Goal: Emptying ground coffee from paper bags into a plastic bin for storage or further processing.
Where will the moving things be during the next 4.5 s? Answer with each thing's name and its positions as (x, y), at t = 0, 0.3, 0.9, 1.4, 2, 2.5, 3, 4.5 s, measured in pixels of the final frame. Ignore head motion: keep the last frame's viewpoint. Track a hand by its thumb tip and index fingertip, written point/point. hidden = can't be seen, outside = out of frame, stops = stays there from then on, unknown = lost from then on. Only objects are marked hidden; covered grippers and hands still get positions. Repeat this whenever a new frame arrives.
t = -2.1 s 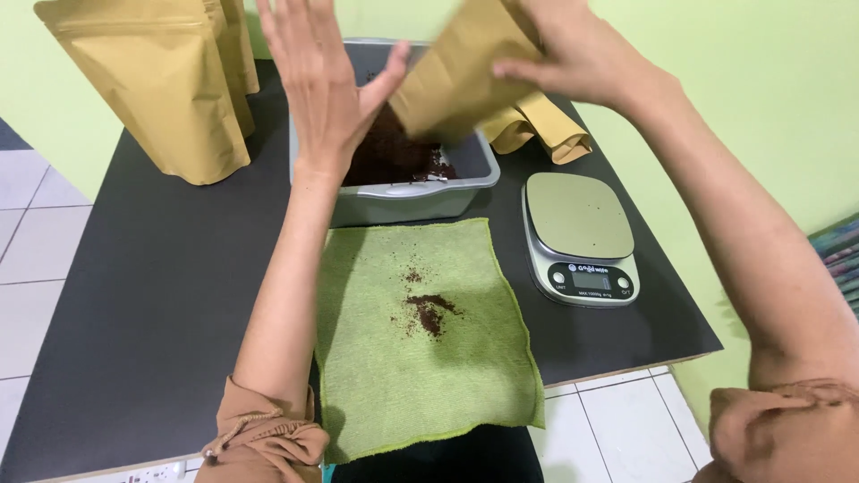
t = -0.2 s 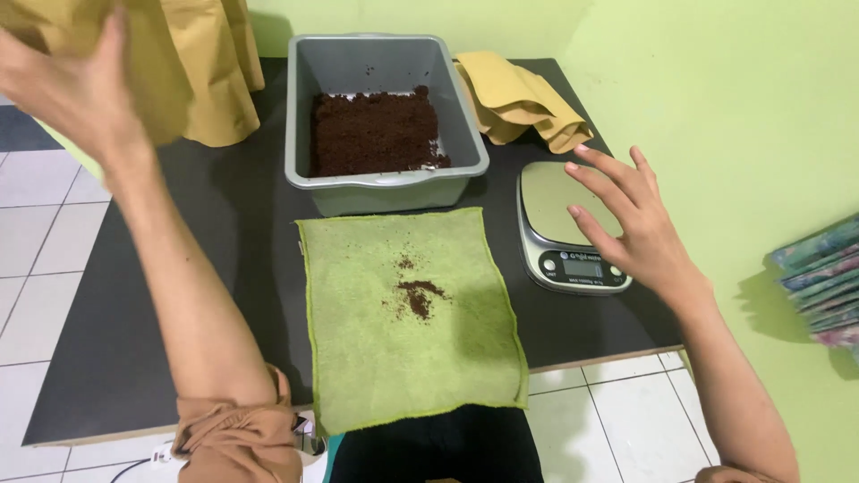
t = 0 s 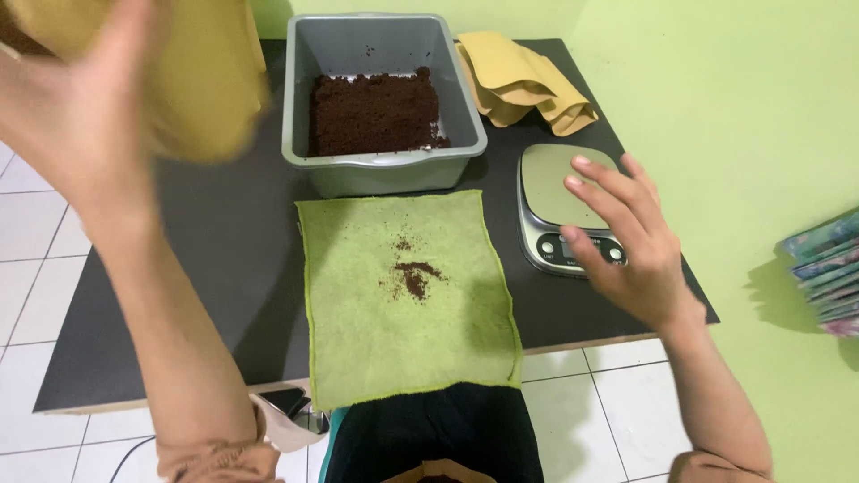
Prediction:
brown kraft paper pouch: (262, 102) (480, 195) (543, 258) (533, 265) (528, 273) (526, 277) (519, 298) (507, 307)
right hand: (568, 222)/(571, 185) (564, 265)/(583, 204) (612, 248)/(655, 202) (569, 238)/(592, 209) (564, 242)/(591, 231) (628, 224)/(594, 241) (583, 263)/(579, 267) (546, 279)/(537, 264)

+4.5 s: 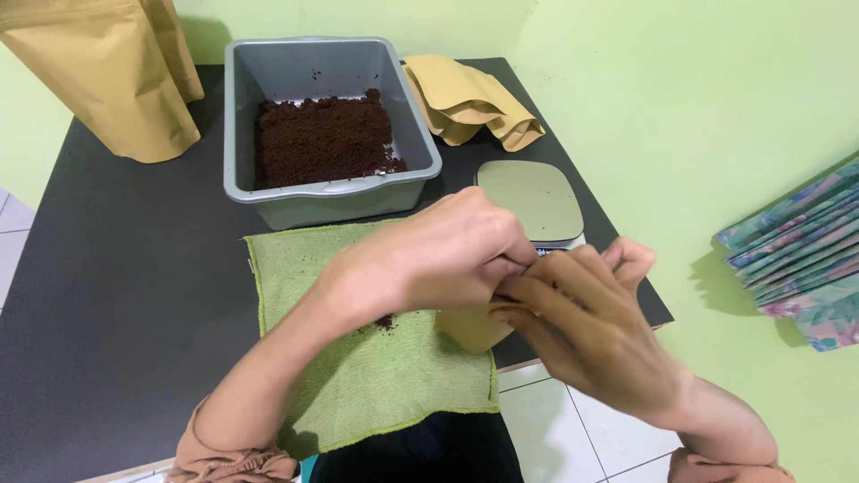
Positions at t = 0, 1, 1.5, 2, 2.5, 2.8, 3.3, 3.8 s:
brown kraft paper pouch: (472, 327) (485, 337) (543, 325) (495, 313) (490, 285) (487, 219) (408, 94) (413, 35)
left hand: (488, 268)/(472, 280) (494, 296)/(479, 312) (514, 288)/(491, 296) (510, 231)/(536, 243) (516, 193)/(530, 204) (452, 255)/(519, 86) (435, 40)/(396, 18) (377, 26)/outside
right hand: (507, 299)/(497, 285) (568, 306)/(535, 308) (583, 307)/(549, 317) (528, 308)/(541, 288) (534, 236)/(543, 251) (573, 158)/(567, 171) (532, 121)/(469, 93) (488, 26)/(489, 35)

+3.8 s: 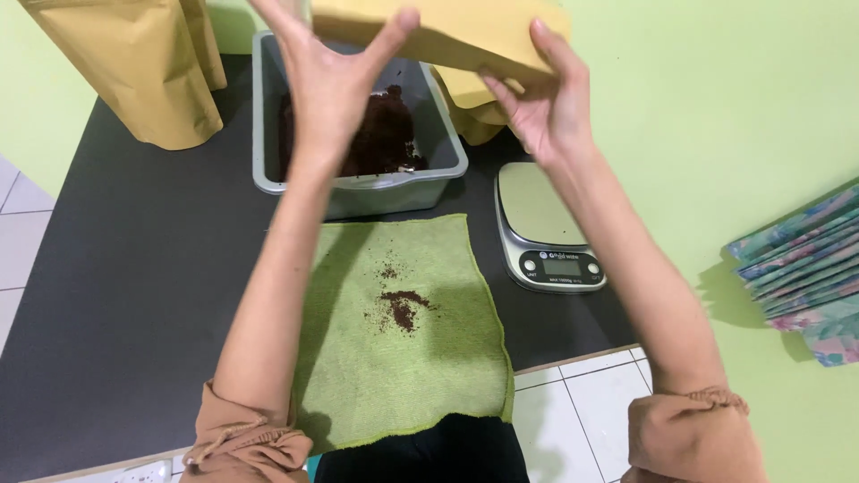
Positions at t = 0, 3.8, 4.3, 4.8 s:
brown kraft paper pouch: (450, 34) (379, 45) (403, 51) (429, 58)
left hand: (415, 23)/outside (385, 101)/(311, 6) (392, 71)/outside (278, 19)/outside
right hand: (528, 28)/(524, 37) (435, 9)/(465, 13) unknown

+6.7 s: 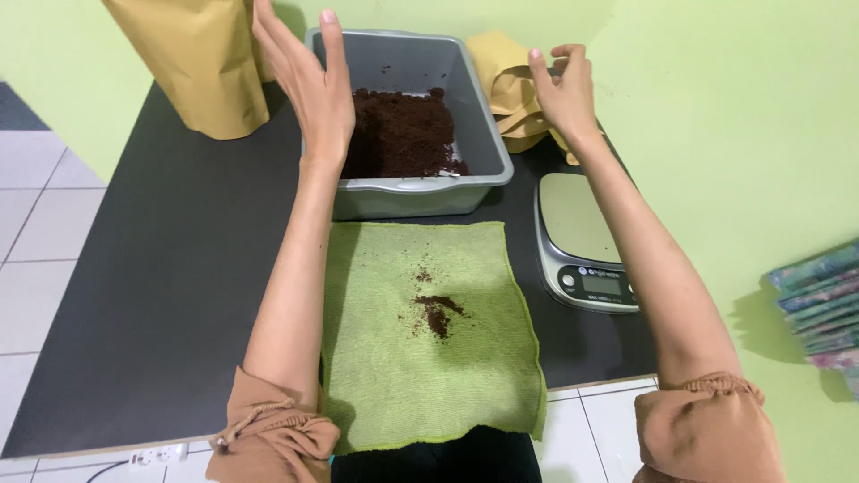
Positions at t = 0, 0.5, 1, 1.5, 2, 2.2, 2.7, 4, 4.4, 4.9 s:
brown kraft paper pouch: (195, 64) (195, 64) (135, 49) (525, 270) (562, 302) (548, 311) (551, 315) (543, 312) stops
left hand: (318, 14)/outside (244, 48)/(64, 14) (171, 67)/(99, 66) (499, 301)/(464, 217) (585, 251)/(565, 254) (597, 273)/(589, 291) (598, 280)/(520, 290) (601, 278)/(507, 275) (596, 276)/(510, 279) (587, 275)/(550, 298)
right hand: (535, 49)/(553, 50) (593, 164)/(611, 132) (662, 237)/(677, 196) (616, 308)/(647, 239) (600, 268)/(639, 218) (569, 278)/(597, 236) (572, 291)/(594, 276) (587, 284)/(594, 288) (592, 283)/(595, 291) (579, 288)/(601, 292)

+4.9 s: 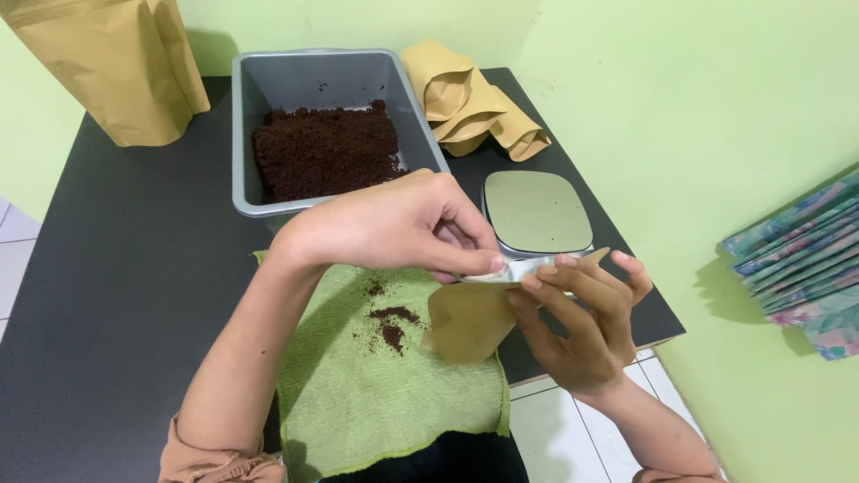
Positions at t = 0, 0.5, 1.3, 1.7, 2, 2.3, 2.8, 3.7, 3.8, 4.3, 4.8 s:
brown kraft paper pouch: (476, 314) (478, 315) (478, 322) (481, 319) (484, 315) (483, 300) (481, 307) (513, 253) (476, 157) (405, 93) (427, 42)
left hand: (504, 270)/(474, 298) (504, 265)/(459, 274) (479, 262)/(459, 261) (475, 250)/(457, 259) (480, 248)/(458, 252) (482, 228)/(487, 254) (487, 228)/(493, 248) (531, 262)/(554, 196) (488, 127)/(470, 110) (365, 53)/(305, 38) outside/(141, 15)
right hand: (515, 282)/(533, 284) (554, 256)/(529, 277) (554, 265)/(526, 284) (544, 249)/(535, 281) (546, 248)/(522, 273) (504, 278)/(520, 252) (499, 310)/(524, 306) (635, 309)/(661, 204) (618, 270)/(593, 175) (525, 145)/(462, 113) outside

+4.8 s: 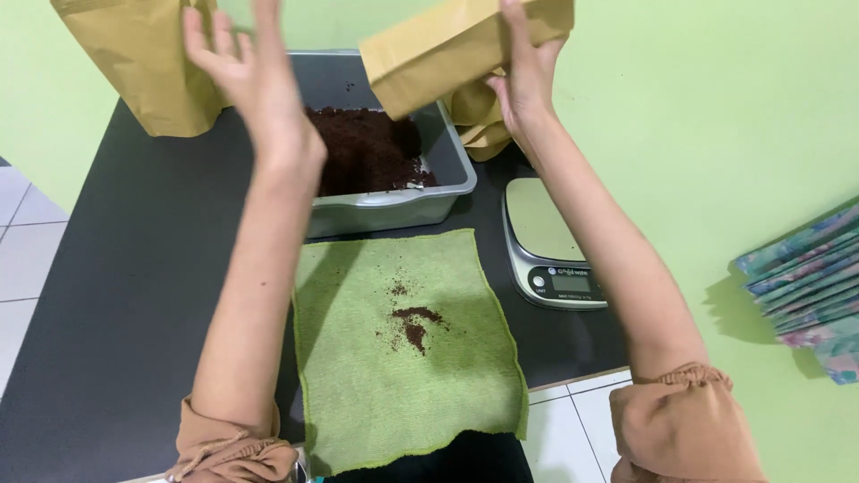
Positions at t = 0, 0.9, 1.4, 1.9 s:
brown kraft paper pouch: (463, 47) (368, 39) (384, 43) (403, 47)
left hand: outside/(191, 8) outside outside outside
right hand: (508, 6)/(533, 1) outside unknown

